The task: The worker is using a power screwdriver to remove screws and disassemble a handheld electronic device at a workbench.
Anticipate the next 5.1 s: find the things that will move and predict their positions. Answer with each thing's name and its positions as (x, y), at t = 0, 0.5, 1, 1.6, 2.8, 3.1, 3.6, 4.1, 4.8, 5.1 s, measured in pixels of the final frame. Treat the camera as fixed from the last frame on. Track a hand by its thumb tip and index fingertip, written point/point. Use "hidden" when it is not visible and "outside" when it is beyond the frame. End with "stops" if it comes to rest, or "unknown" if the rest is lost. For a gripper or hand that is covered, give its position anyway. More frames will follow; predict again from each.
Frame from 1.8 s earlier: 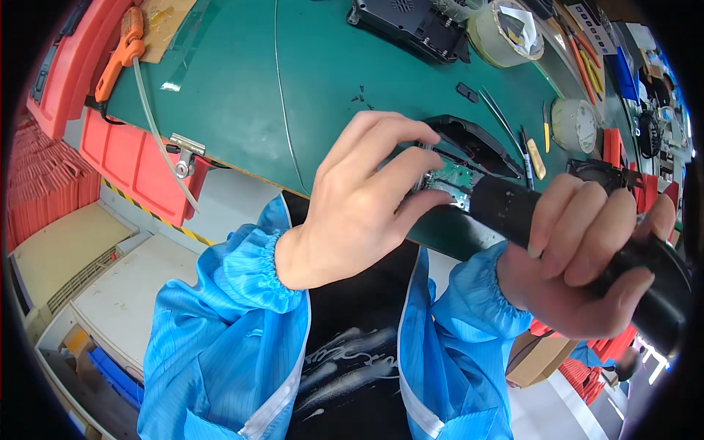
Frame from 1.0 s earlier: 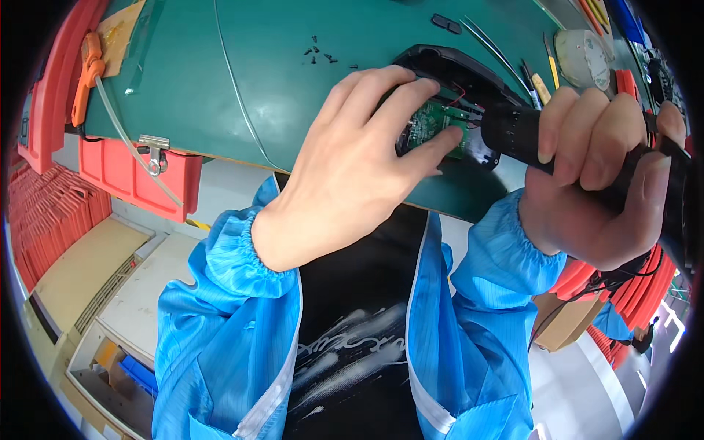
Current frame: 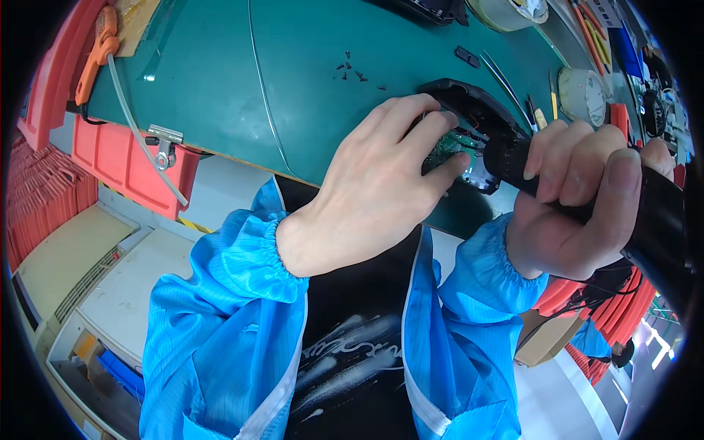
black power screwdriver: (600, 192) (603, 244) (606, 260) (605, 262) (596, 258) (597, 254) (593, 263) (588, 248) (588, 255) (587, 261)
left hand: (432, 180)/(453, 159) (434, 183)/(450, 156) (358, 99)/(360, 79) (427, 185)/(451, 156) (430, 187)/(452, 158) stops
right hand: (644, 211)/(648, 131) (654, 279)/(675, 193) (629, 313)/(667, 226) (608, 315)/(654, 223) (603, 299)/(636, 227) (604, 286)/(641, 208) (611, 312)/(662, 218) (604, 280)/(649, 194) (609, 260)/(635, 209) (602, 260)/(635, 212)

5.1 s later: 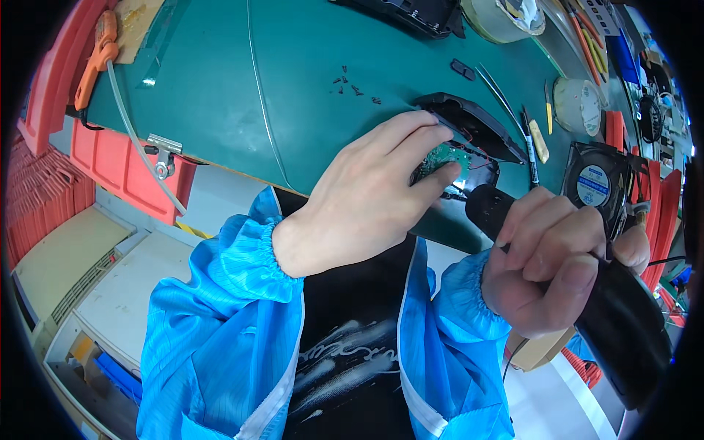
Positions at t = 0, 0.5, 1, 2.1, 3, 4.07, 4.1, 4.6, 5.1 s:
black power screwdriver: (572, 275) (583, 294) (593, 282) (596, 222) (582, 206) (581, 209) (581, 208) (588, 205) (598, 214)
left hand: (425, 200)/(450, 169) (439, 207)/(457, 178) (314, 99)/(320, 85) (423, 199)/(453, 172) stops
right hand: (587, 275)/(622, 228) (619, 315)/(649, 246) (619, 332)/(657, 264) (628, 255)/(657, 188) (621, 249)/(636, 202) (634, 241)/(646, 184) (634, 240)/(646, 185) (640, 238)/(647, 179) (647, 250)/(651, 193)

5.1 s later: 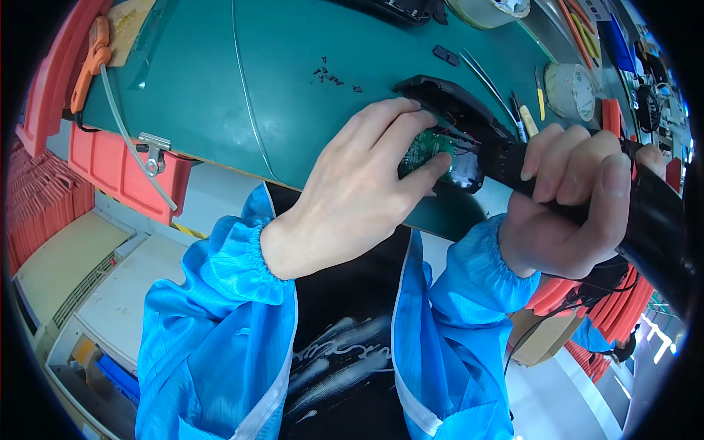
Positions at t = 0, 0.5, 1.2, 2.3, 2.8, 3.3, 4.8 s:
black power screwdriver: (594, 196) (593, 266) (583, 271) (578, 260) (576, 252) stops
left hand: (416, 191)/(442, 158) (419, 193)/(426, 172) (405, 200)/(434, 165) (415, 192)/(444, 166) (416, 192)/(443, 166) unknown
right hand: (651, 233)/(651, 169) (636, 329)/(673, 249) (604, 327)/(659, 239) (594, 301)/(645, 220) (591, 270)/(634, 187) (591, 281)/(638, 191) (596, 296)/(640, 218)

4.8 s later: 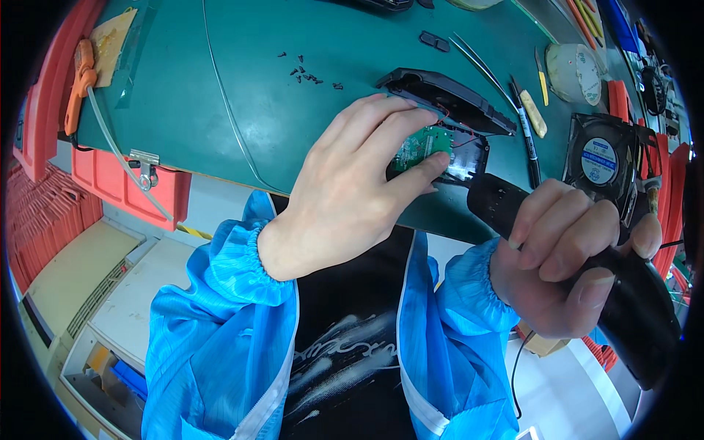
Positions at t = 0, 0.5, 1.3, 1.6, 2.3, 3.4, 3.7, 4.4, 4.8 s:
black power screwdriver: (577, 258) (567, 278) (585, 280) (608, 296) (642, 96) (590, 35) stops
green circuit board with clear end cap: (425, 147) (425, 147) (425, 147) (425, 147) (425, 147) (425, 147) (425, 147) (423, 146) (430, 132)
black device front housing with display: (440, 153) (440, 153) (440, 153) (440, 153) (440, 153) (440, 153) (440, 153) (440, 153) (425, 154)
right hand: (598, 311)/(653, 222) (588, 316)/(651, 220) (602, 275)/(644, 191) (619, 323)/(665, 237) unknown

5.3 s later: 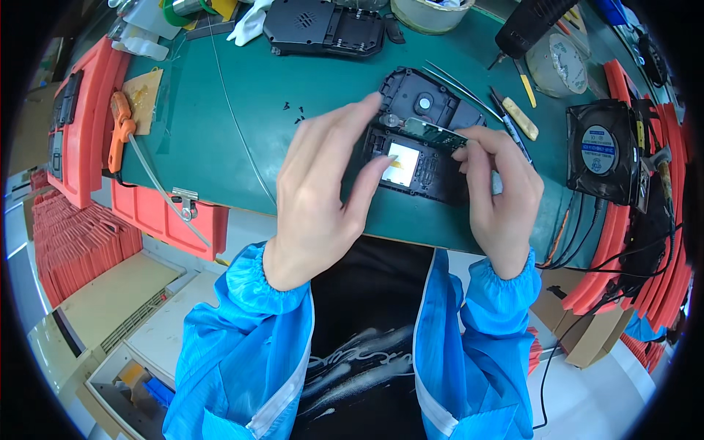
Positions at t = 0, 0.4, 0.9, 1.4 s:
green circuit board with clear end cap: (426, 133) (443, 134) (442, 143) (450, 151)
black device front housing with display: (418, 169) (424, 194) stops
left hand: (383, 160)/(383, 113) (396, 141)/(400, 110) (394, 143)/(396, 128) (402, 158)/(405, 136)

